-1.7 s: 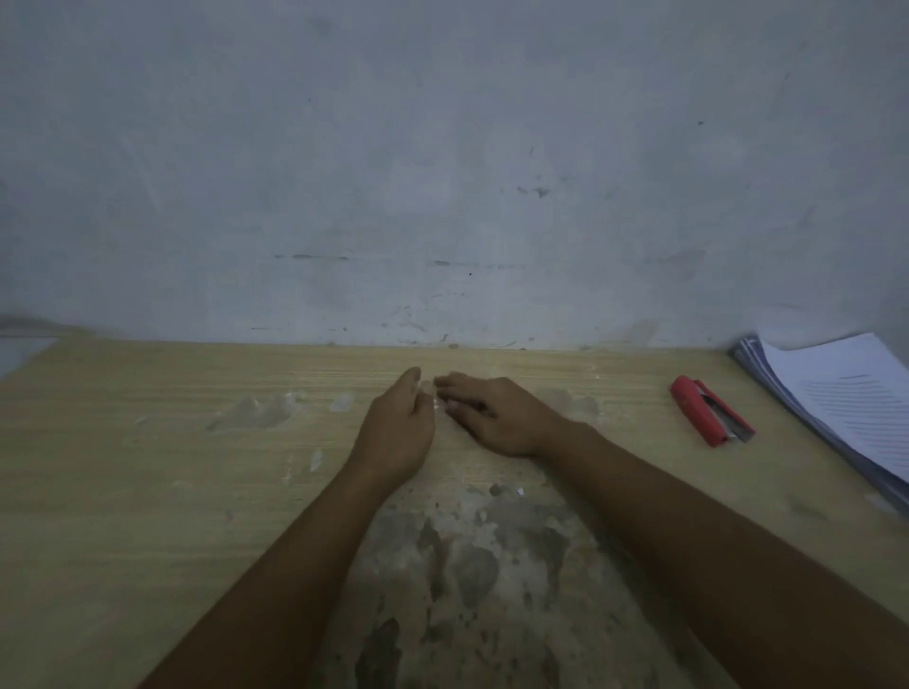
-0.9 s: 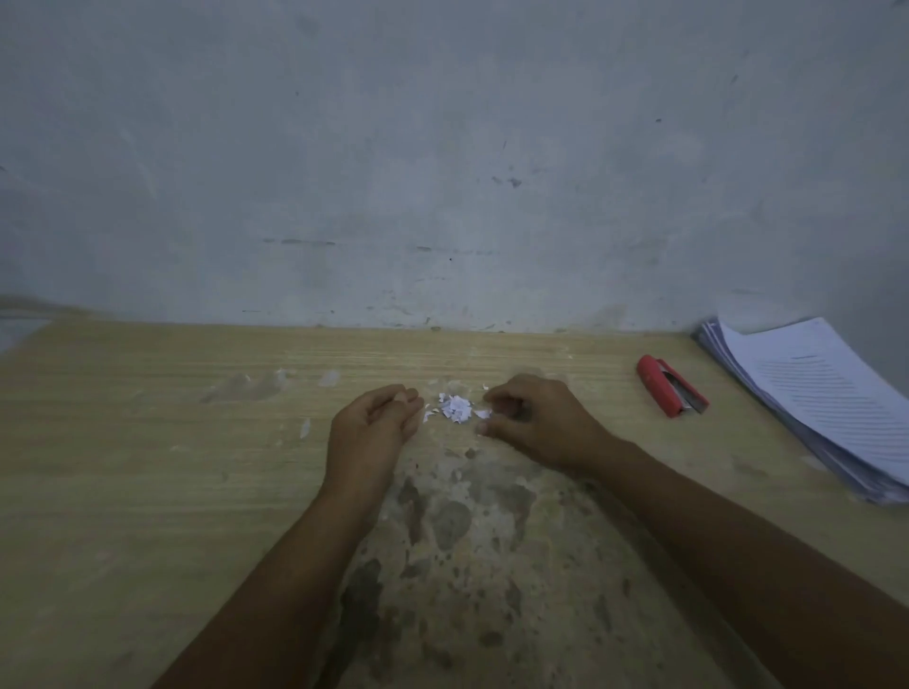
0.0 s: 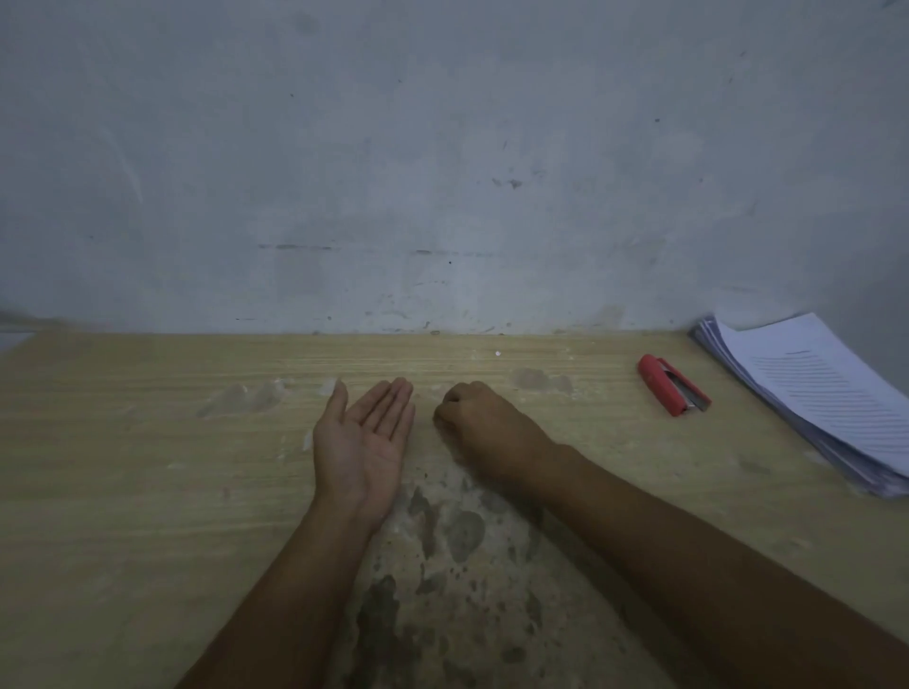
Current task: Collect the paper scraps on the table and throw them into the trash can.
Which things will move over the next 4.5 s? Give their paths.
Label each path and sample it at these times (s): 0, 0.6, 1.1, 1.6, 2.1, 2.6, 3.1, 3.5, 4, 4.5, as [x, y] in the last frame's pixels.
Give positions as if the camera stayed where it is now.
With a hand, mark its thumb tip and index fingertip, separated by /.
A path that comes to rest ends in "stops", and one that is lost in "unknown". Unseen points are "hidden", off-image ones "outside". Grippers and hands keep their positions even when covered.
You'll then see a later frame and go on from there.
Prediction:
bunch of white paper scraps: [422, 405] [404, 390] [372, 427] [380, 426] [375, 423] [365, 420] [350, 419] [366, 420] [369, 420] [375, 420]
left hand: [348, 383]/[394, 387] [365, 390]/[414, 385] [364, 398]/[396, 383] [365, 387]/[403, 377] [363, 387]/[406, 374] [351, 386]/[392, 369] [333, 385]/[371, 366] [352, 385]/[394, 370] [357, 382]/[401, 370] [362, 384]/[407, 373]
right hand: [453, 426]/[437, 418] [398, 377]/[393, 371] [374, 402]/[359, 378] [385, 380]/[384, 359] [476, 339]/[469, 341] [450, 419]/[450, 405] [432, 438]/[429, 436] [484, 368]/[486, 354] [456, 374]/[448, 371] [477, 364]/[470, 361]

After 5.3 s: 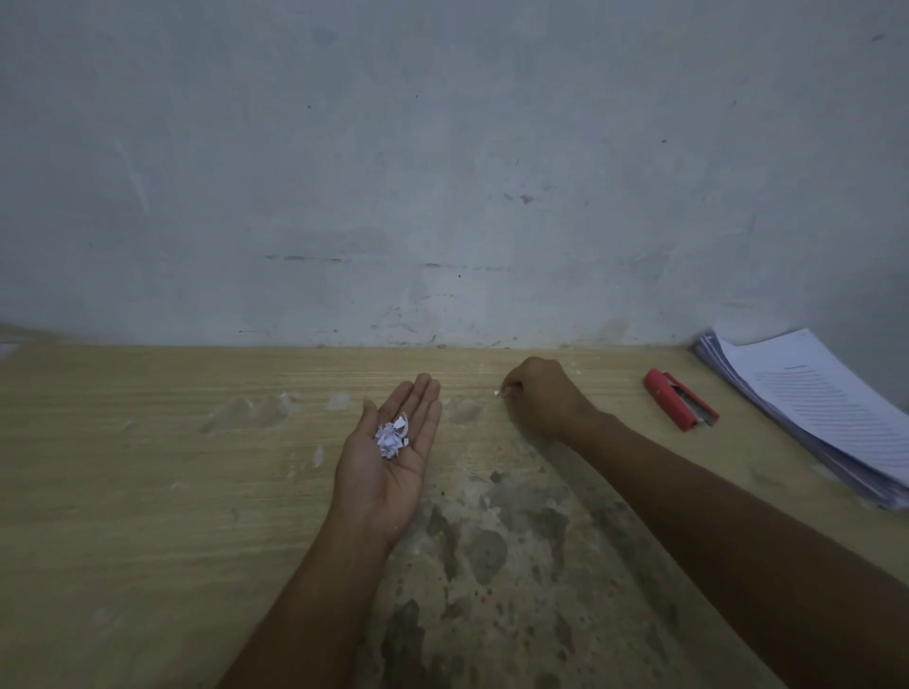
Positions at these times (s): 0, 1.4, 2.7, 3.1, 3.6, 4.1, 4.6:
right hand: [507, 386]/[504, 392] [500, 384]/[503, 378] [491, 367]/[487, 362] [492, 404]/[492, 398] [485, 405]/[476, 403] [488, 403]/[491, 410] [495, 389]/[498, 394]

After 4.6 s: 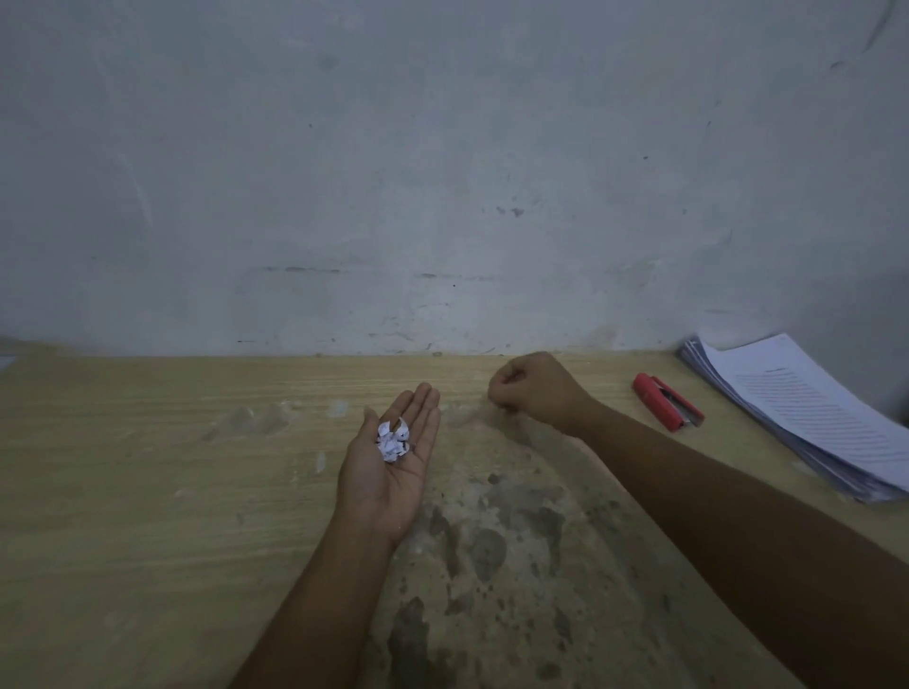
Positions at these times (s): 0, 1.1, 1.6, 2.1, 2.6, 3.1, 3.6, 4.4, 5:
right hand: [491, 393]/[494, 398] [421, 386]/[404, 383] [485, 372]/[483, 376] [499, 421]/[487, 418] [501, 417]/[494, 423] [504, 424]/[501, 429] [506, 408]/[524, 425] [423, 401]/[423, 396] [524, 419]/[507, 415]

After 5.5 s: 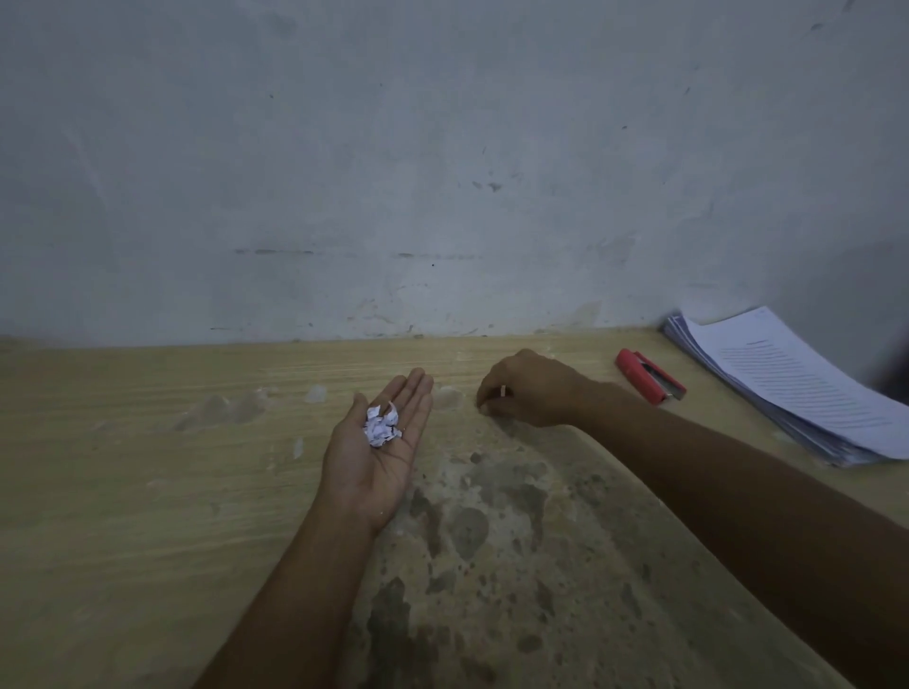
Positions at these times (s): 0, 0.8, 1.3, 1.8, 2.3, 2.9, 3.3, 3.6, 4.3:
bunch of white paper scraps: [381, 425] [382, 424] [380, 425] [383, 426] [383, 427] [713, 537] outside outside outside
left hand: [367, 391]/[417, 383] [368, 391]/[416, 385] [366, 391]/[417, 385] [368, 392]/[420, 389] [368, 392]/[417, 387] [678, 472]/[754, 485] outside outside outside
right hand: [483, 403]/[477, 404] [483, 408]/[483, 412] [487, 404]/[498, 405] [475, 387]/[484, 369] [408, 388]/[398, 364] [864, 468]/[856, 472] outside outside outside

